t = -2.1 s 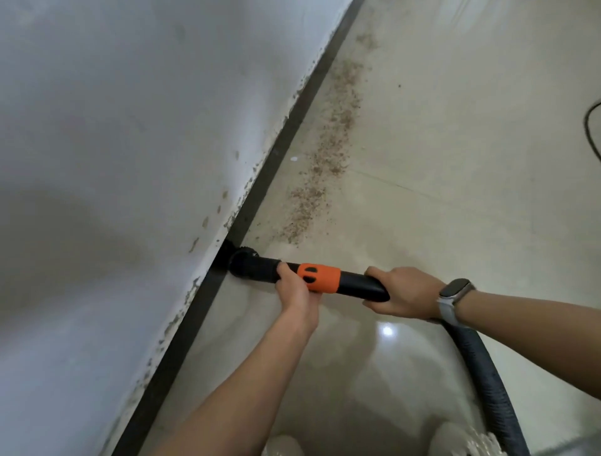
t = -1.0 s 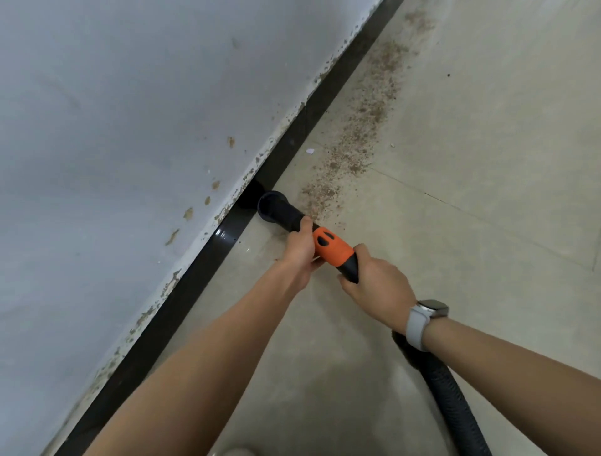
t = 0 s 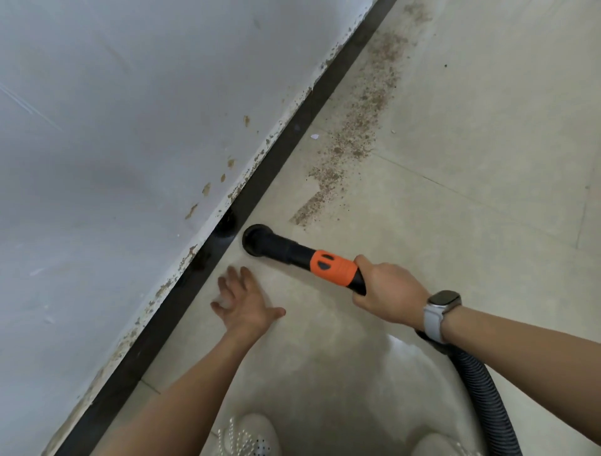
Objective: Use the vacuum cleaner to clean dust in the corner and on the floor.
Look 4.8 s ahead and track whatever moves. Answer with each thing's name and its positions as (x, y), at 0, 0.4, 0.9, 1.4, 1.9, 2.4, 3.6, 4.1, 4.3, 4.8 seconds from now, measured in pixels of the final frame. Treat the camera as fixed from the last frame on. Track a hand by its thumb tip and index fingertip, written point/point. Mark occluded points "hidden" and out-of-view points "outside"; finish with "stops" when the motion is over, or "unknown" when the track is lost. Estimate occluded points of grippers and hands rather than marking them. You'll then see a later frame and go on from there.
black vacuum hose wand with orange collar and brush nozzle: (332, 268) (383, 223) (403, 232) (406, 262) (395, 264) hidden hidden hidden outside (403, 122)
right hand: (354, 284)/(357, 269) (395, 248)/(405, 237) (412, 260)/(422, 248) (420, 291)/(424, 275) (414, 290)/(422, 277) unknown

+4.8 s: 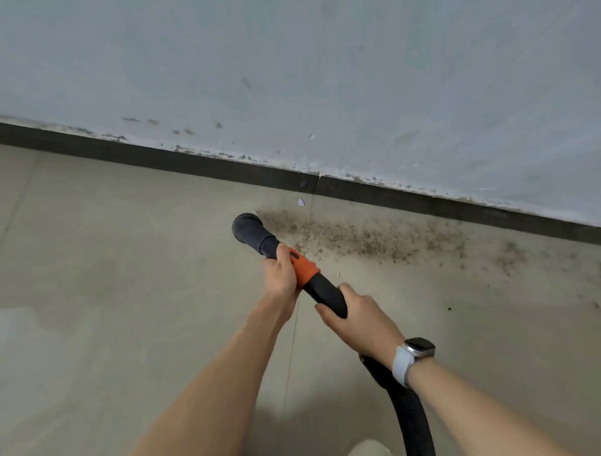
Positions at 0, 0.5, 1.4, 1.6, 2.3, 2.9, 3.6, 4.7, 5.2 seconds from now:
black vacuum hose wand with orange collar and brush nozzle: (301, 267) (309, 246) (393, 273) (411, 275) (303, 301) (342, 266) (279, 288) (370, 313) (312, 291)
left hand: (286, 247)/(294, 254) (303, 229)/(309, 235) (385, 253)/(384, 256) (406, 255)/(402, 259) (292, 283)/(295, 290) (332, 248)/(341, 256) (264, 271)/(271, 274) (363, 292)/(369, 300) (304, 270)/(312, 277)
right hand: (316, 303)/(335, 306) (313, 283)/(331, 287) (393, 306)/(404, 310) (410, 308)/(421, 311) (321, 336)/(330, 335) (347, 298)/(356, 296) (296, 320)/(305, 316) (376, 352)/(385, 351) (323, 330)/(333, 323)

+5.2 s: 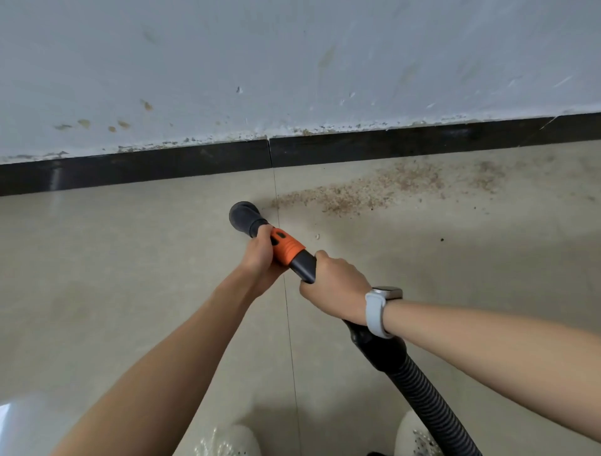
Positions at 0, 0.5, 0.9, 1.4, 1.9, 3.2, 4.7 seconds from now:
black vacuum hose wand with orange collar and brush nozzle: (285, 246) (345, 228) (315, 235) (384, 244) (388, 251) (397, 263) (542, 310)
left hand: (274, 231)/(283, 234) (337, 212)/(344, 218) (306, 213)/(310, 225) (379, 221)/(375, 236) (383, 230)/(380, 243) (391, 241)/(385, 252) (542, 287)/(510, 291)
right hand: (306, 281)/(315, 271) (361, 262)/(370, 259) (328, 265)/(340, 260) (393, 275)/(406, 275) (400, 285)/(414, 284) (413, 301)/(422, 301) (547, 353)/(553, 355)

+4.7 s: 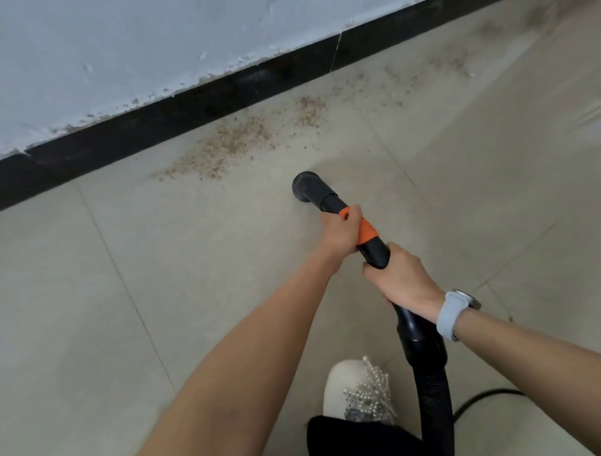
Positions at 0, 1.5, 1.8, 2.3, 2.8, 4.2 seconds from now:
black vacuum hose wand with orange collar and brush nozzle: (360, 227) (242, 183) (268, 162) (291, 152) (229, 180) (254, 213)
left hand: (355, 206)/(342, 218) (233, 164)/(237, 175) (260, 141)/(260, 155) (286, 129)/(282, 142) (219, 159)/(217, 170) (243, 193)/(246, 202)
right hand: (366, 263)/(372, 262) (261, 211)/(271, 205) (281, 192)/(292, 189) (296, 185)/(304, 184) (244, 212)/(251, 208) (276, 241)/(285, 232)

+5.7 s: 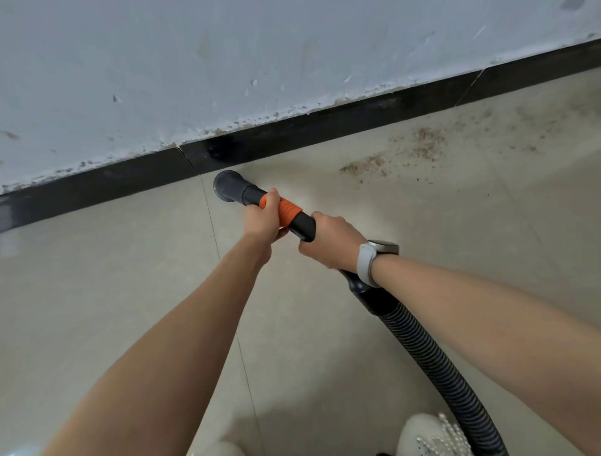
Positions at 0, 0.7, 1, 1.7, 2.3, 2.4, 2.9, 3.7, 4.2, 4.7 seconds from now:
black vacuum hose wand with orange collar and brush nozzle: (282, 210) (428, 235) (439, 223) (397, 221) (395, 213) (392, 221) (455, 244) (417, 220) (451, 220) (476, 236)
left hand: (272, 190)/(273, 202) (428, 210)/(413, 220) (440, 202)/(431, 211) (399, 203)/(388, 210) (396, 193)/(387, 200) (392, 202)/(385, 209) (462, 223)/(441, 229) (418, 198)/(409, 207) (459, 202)/(441, 208) (482, 216)/(466, 217)
right hand: (304, 242)/(311, 237) (443, 271)/(450, 270) (449, 260)/(458, 257) (413, 253)/(423, 250) (411, 245)/(420, 242) (409, 254)/(418, 251) (462, 282)/(470, 283) (428, 253)/(438, 249) (456, 255)/(471, 255) (469, 274)/(493, 275)

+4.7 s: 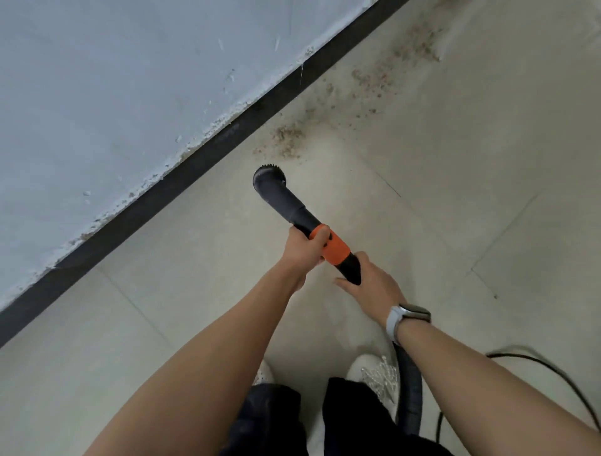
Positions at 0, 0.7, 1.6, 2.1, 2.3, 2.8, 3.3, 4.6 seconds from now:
black vacuum hose wand with orange collar and brush nozzle: (331, 244) (277, 306) outside (305, 60) (322, 42) outside (313, 169) (344, 126)
left hand: (328, 231)/(320, 231) (258, 241)/(212, 208) outside (297, 217)/(289, 231) (395, 280)/(378, 286) (486, 102)/(453, 135) (375, 212)/(376, 226) (372, 175)/(364, 194)
right hand: (333, 277)/(351, 267) (305, 422)/(327, 362) outside (357, 168)/(371, 141) (358, 130)/(372, 117) (415, 50)/(409, 68) (311, 187)/(317, 185) (333, 140)/(332, 148)

